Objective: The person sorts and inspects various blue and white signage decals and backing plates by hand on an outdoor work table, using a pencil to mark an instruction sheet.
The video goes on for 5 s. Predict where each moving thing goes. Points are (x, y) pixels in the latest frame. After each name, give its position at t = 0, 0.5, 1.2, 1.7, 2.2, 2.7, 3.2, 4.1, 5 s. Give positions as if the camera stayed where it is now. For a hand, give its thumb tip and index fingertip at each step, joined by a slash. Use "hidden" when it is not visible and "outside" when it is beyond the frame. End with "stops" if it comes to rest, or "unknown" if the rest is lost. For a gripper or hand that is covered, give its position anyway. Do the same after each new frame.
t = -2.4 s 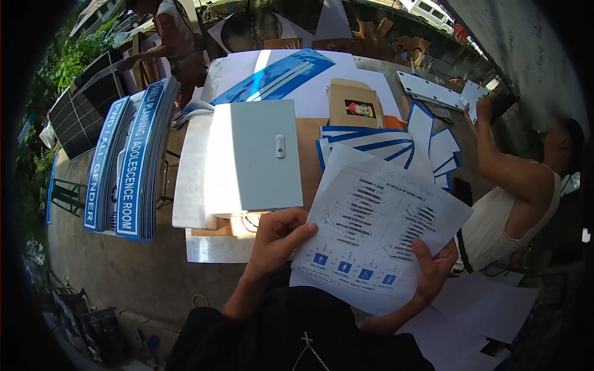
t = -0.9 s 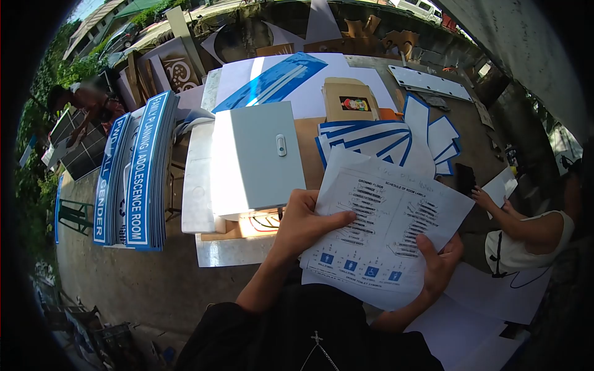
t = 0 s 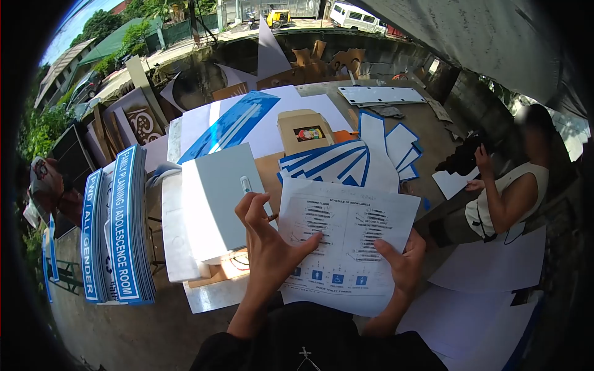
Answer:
white printed instruction sheets: (345, 244) (348, 245) (350, 245) (328, 238) (311, 262) (329, 252) (346, 223) (351, 230) (352, 230)
thin dark pencil: (272, 218) (304, 315) hidden hidden (302, 306) (305, 322) (290, 334) (298, 317) (299, 323)
left hand: (316, 234)/(266, 197) (329, 328)/(333, 323) outside outside outside outside outside outside (262, 351)/(263, 360)
right hand: (379, 242)/(381, 226) (384, 245)/(387, 226) (385, 244)/(387, 229) (356, 236)/(355, 222) (334, 256)/(332, 242) (357, 245)/(357, 234) (370, 231)/(374, 220) (380, 230)/(385, 217) (382, 230)/(387, 216)

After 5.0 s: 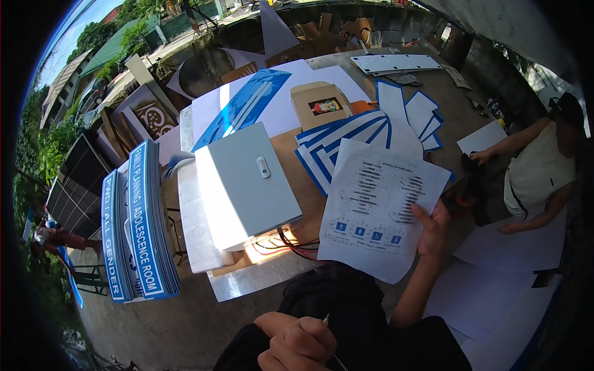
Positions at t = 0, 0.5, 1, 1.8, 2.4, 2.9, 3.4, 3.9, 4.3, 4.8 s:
white printed instruction sheets: (381, 208) (381, 209) (382, 210) (380, 208) (378, 198) (378, 200) (375, 202) (375, 202) (372, 201) (373, 198)
thin dark pencil: (326, 320) (335, 317) (344, 312) (343, 313) hidden hidden hidden hidden hidden hidden
left hand: (285, 354)/(286, 361) outside outside outside (423, 253)/(420, 227) (418, 237)/(417, 224) (415, 236)/(415, 219) (418, 233)/(416, 218) stops

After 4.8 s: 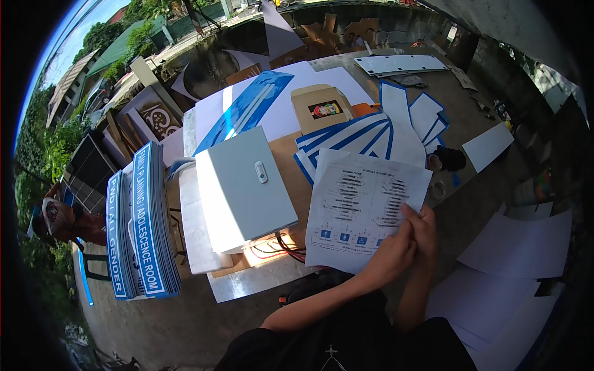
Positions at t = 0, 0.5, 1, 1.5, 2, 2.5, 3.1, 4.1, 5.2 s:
white printed instruction sheets: (365, 209) (370, 203) (370, 201) (368, 203) (368, 203) (367, 205) (368, 205) (369, 211) (306, 311)
left hand: (411, 242)/(410, 229) (412, 240)/(414, 238) (408, 246)/(415, 239) (407, 246)/(413, 243) (403, 248)/(413, 243) (403, 251)/(413, 245) (336, 246)/(350, 223) (318, 216)/(313, 206) (295, 332)/(291, 328)
right hand: (405, 206)/(399, 200) (407, 198)/(401, 190) (407, 196)/(401, 187) (407, 196)/(400, 187) (408, 199)/(401, 189) (408, 199)/(400, 191) (406, 200)/(401, 190) (409, 203)/(403, 193) (200, 210)/(182, 208)

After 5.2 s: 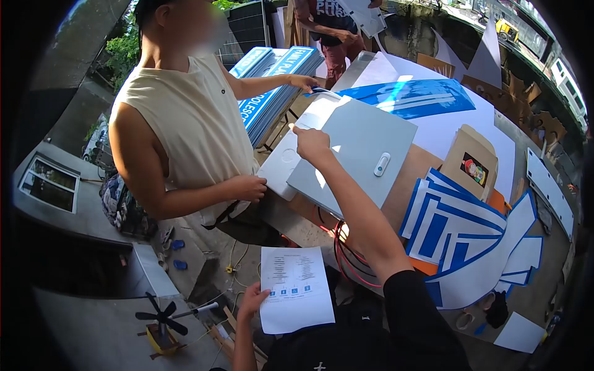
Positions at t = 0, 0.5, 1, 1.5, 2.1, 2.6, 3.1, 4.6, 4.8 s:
white printed instruction sheets: (295, 288) (282, 342) (260, 331) (228, 298) (184, 238) (175, 189) (179, 169) (183, 144) (195, 137)
left hand: (271, 292)/(272, 285) (285, 356)/(283, 355) (258, 345)/(256, 343) (222, 308)/(223, 306) (176, 243)/(178, 243) (167, 195)/(170, 194) (171, 174)/(173, 174) (178, 140)/(184, 142) (188, 126)/(195, 130)
right hand: (308, 145)/(296, 129) (269, 234)/(267, 225) outside (155, 352)/(153, 349) (121, 270)/(121, 272) (113, 221)/(114, 221) (108, 180)/(107, 181) (119, 199)/(120, 199) (128, 178)/(127, 176)

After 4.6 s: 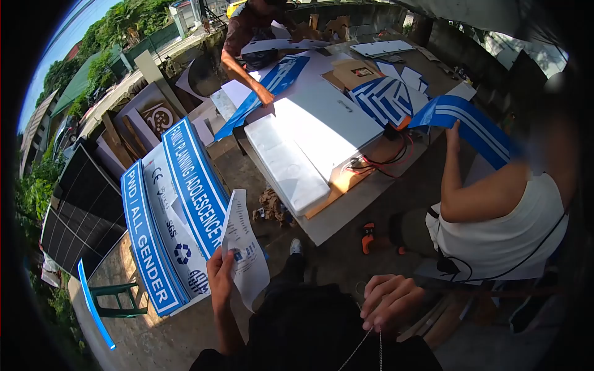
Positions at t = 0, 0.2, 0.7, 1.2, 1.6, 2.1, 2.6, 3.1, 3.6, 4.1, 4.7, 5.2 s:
white printed instruction sheets: (241, 249) (284, 180) (345, 142) (329, 133) (316, 157) (262, 204) (233, 247) (229, 189) (221, 203) (216, 233) (242, 287) (222, 274)
left hand: (230, 252)/(235, 248) (256, 186)/(266, 184) (310, 138)/(320, 138) (324, 171)/(327, 171) (308, 196)/(307, 186) (245, 244)/(229, 231) (224, 277)/(211, 265) (213, 212)/(205, 206) (212, 216)/(208, 216) (209, 249)/(203, 252) (235, 305)/(229, 304) (209, 288)/(204, 286)
right hand: (377, 327)/(376, 324) (343, 287)/(348, 278) (332, 226)/(334, 214) (447, 251)/(449, 240) (454, 247)/(441, 240) (366, 176)/(359, 178) (331, 124)/(335, 136) (310, 150)/(320, 132) (312, 150)/(320, 133) (314, 149)/(323, 134) (336, 252)/(341, 238) (341, 288)/(344, 283)

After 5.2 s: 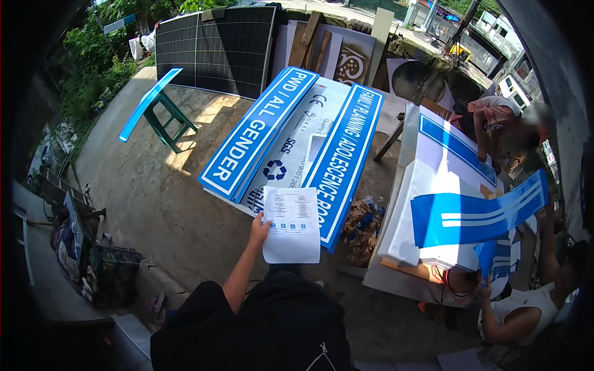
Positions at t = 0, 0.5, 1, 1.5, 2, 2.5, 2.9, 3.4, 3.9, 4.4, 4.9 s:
white printed instruction sheets: (291, 224) (251, 173) (239, 163) stops
left hand: (270, 220)/(267, 213) (232, 174)/(231, 175) (221, 167)/(214, 172) (222, 166)/(215, 171) (221, 167)/(215, 173) (222, 169)/(216, 175) (223, 167)/(214, 175) (223, 167)/(214, 175) (223, 167)/(215, 175) (223, 168)/(215, 175) (250, 169)/(244, 171)
right hand: (334, 322)/(337, 322) (333, 271)/(334, 270) (308, 297)/(307, 298) (305, 294)/(306, 298) (307, 291)/(308, 295) (304, 297)/(305, 301) (303, 300)/(303, 303) (303, 300)/(304, 304) (302, 300)/(303, 303) (305, 298)/(305, 301) (339, 259)/(336, 262)

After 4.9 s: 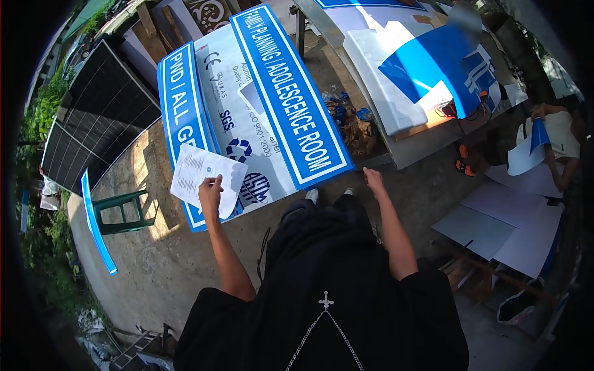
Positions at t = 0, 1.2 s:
white printed instruction sheets: (208, 180) (226, 149)
left hand: (221, 177)/(218, 183) (297, 146)/(300, 166)
right hand: (364, 169)/(363, 172) (334, 133)/(345, 145)

